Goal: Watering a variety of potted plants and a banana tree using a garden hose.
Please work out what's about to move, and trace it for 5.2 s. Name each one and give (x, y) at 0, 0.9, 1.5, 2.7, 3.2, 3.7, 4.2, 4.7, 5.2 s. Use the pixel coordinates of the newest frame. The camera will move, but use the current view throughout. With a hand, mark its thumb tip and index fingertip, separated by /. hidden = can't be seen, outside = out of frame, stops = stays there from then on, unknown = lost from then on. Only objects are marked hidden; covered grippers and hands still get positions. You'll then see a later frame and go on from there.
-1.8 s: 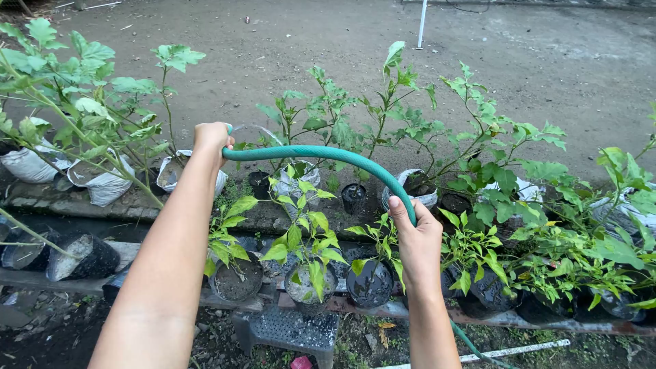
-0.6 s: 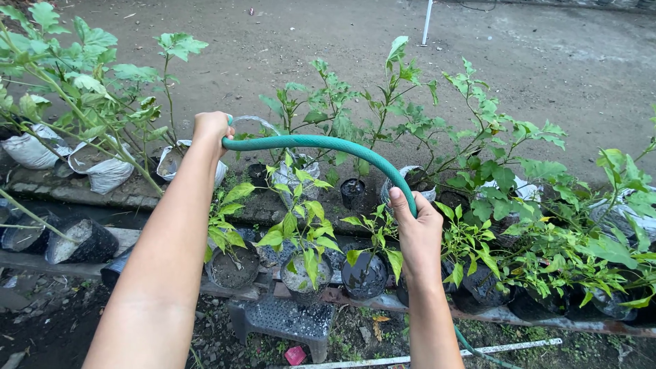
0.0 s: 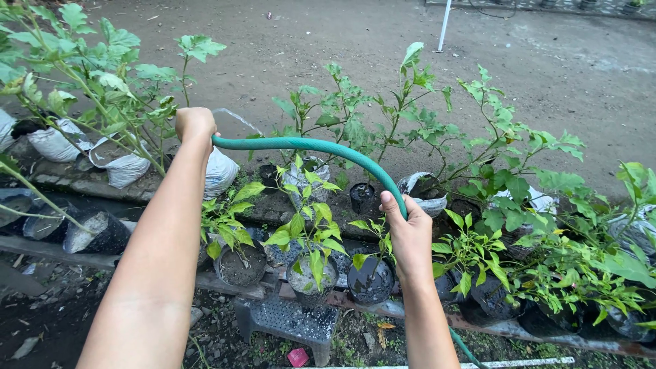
green garden hose: (323, 146) (316, 150) (318, 151) (319, 153) (321, 153) (321, 155) (325, 162) (342, 223) (348, 250)
left hand: (209, 122)/(208, 123) (200, 127)/(203, 127) (199, 126)/(204, 128) (203, 129)/(208, 131) (202, 128)/(208, 130) (204, 128)/(210, 131) (214, 140)/(217, 141) (274, 263)/(275, 267) (286, 292)/(286, 294)
right hand: (385, 194)/(381, 209) (378, 195)/(377, 212) (379, 197)/(378, 214) (381, 196)/(381, 214) (382, 197)/(381, 214) (381, 199)/(380, 214) (388, 205)/(386, 218) (408, 247)/(419, 263) (431, 272)/(435, 283)

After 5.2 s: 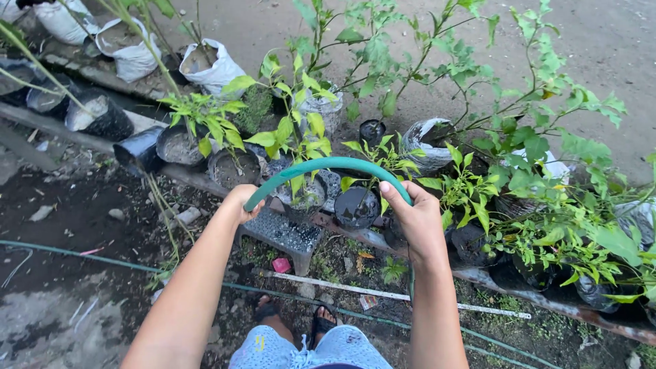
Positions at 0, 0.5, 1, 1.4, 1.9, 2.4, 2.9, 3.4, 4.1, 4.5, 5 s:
green garden hose: (323, 163) (332, 168) (327, 189) (329, 214) (335, 207) (330, 217) (329, 226) (309, 226) (298, 227) (254, 212) (221, 212)
left hand: (262, 196)/(262, 197) (275, 193)/(275, 192) (273, 170)/(274, 172) (285, 170)/(286, 172) (279, 164)/(284, 167) (287, 172)/(292, 176) (309, 163)/(312, 168) (318, 157)/(319, 162) (296, 162)/(303, 170) (238, 160)/(247, 164) (208, 167)/(215, 175)
right hand: (385, 186)/(387, 199) (378, 195)/(379, 208) (334, 228)/(336, 236) (354, 265)/(342, 272) (368, 262)/(351, 271) (348, 273)/(333, 279) (321, 299)/(305, 302) (270, 300)/(246, 304) (282, 298)/(262, 303) (259, 265)/(244, 282) (228, 254)/(218, 276)

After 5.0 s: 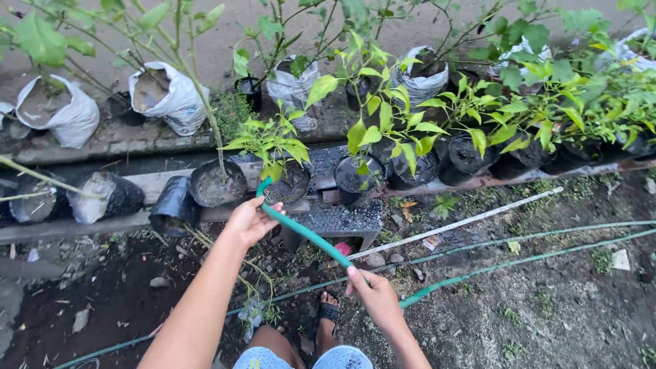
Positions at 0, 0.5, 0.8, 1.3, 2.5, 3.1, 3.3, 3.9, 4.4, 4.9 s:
green garden hose: (308, 235) (296, 265) (277, 263) (230, 248) (236, 250) (195, 239) (143, 253) (158, 184) (147, 241) (171, 240)
left hand: (261, 198)/(269, 202) (252, 217)/(254, 217) (242, 207)/(247, 207) (245, 176)/(247, 177) (243, 174)/(247, 170) (208, 174)/(218, 164) (155, 191)/(165, 179) (146, 206)/(153, 190) (159, 195)/(168, 182) (176, 183)/(183, 172)
right hand: (352, 269)/(351, 295) (320, 304)/(332, 295) (305, 301)/(317, 298) (215, 302)/(222, 308) (224, 297)/(233, 303) (253, 230)/(252, 222) (256, 180)/(258, 173) (263, 158)/(258, 157) (253, 182)/(252, 174) (193, 216)/(196, 211)

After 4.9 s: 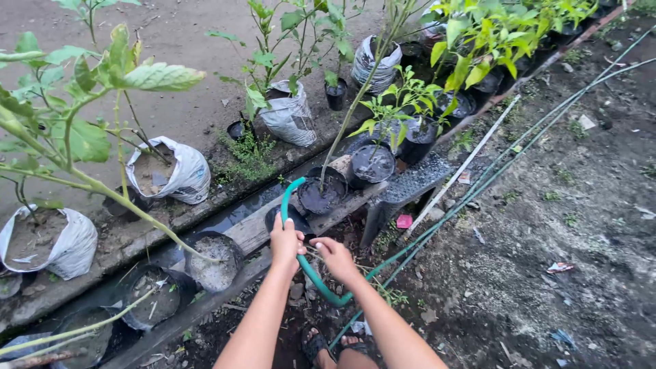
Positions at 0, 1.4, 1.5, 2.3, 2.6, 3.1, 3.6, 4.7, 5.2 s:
green garden hose: (313, 277) (313, 271) (310, 270) (307, 270) (265, 309) outside outside (191, 296) (180, 287)
left hand: (289, 220)/(281, 210) (281, 214)/(283, 207) (278, 213)/(280, 205) (279, 216)/(279, 212) (234, 236)/(238, 239) (108, 308)/(114, 313) (126, 287)/(132, 287) (186, 254)/(190, 258) (185, 242)/(193, 251)
right hand: (317, 244)/(313, 240) (330, 297)/(333, 293) (327, 297)/(332, 293) (326, 302)/(332, 303) (289, 350)/(304, 355) outside outside (183, 307)/(208, 311) (169, 293)/(191, 304)

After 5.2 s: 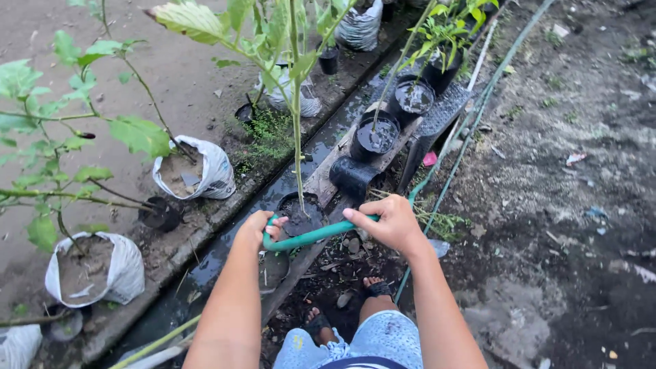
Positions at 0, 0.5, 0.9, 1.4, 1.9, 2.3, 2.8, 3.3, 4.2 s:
green garden hose: (308, 238) (310, 236) (307, 236) (305, 239) (301, 243) (300, 245) (298, 249) (258, 269) (244, 262)
left hand: (273, 213)/(284, 218) (277, 221)/(281, 221) (269, 220)/(275, 227) (273, 234)/(272, 245) (268, 233)/(270, 245) (272, 231)/(275, 250) (272, 234)/(272, 252) (177, 238)/(189, 242) (148, 237)/(160, 241)
right hand: (347, 214)/(360, 224) (346, 213)/(359, 219) (346, 212)/(356, 218) (342, 211)/(353, 218) (336, 212)/(348, 219) (328, 214)/(342, 221) (325, 216)/(337, 219) (293, 229)/(312, 234) (284, 219)/(302, 224)

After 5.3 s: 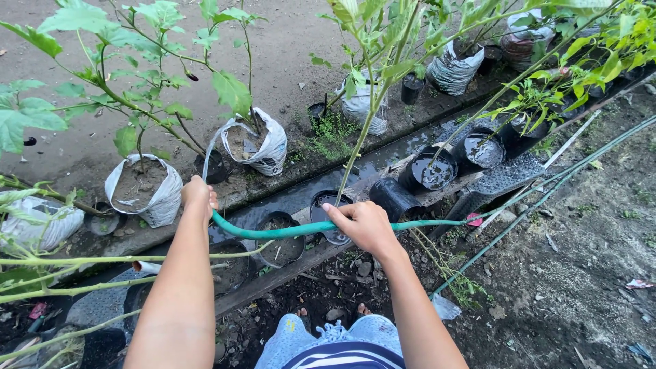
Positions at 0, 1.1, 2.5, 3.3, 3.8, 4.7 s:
green garden hose: (272, 234) (273, 233) (269, 240) (296, 247) (307, 251) (306, 251)
left hand: (197, 178)/(206, 188) (197, 178)/(207, 187) (198, 182)/(206, 191) (192, 195)/(207, 207) (190, 207)/(208, 218) (194, 204)/(212, 216)
right hand: (325, 209)/(340, 226) (326, 209)/(338, 228) (321, 209)/(336, 227) (355, 205)/(371, 221) (367, 206)/(382, 221) (373, 206)/(387, 220)

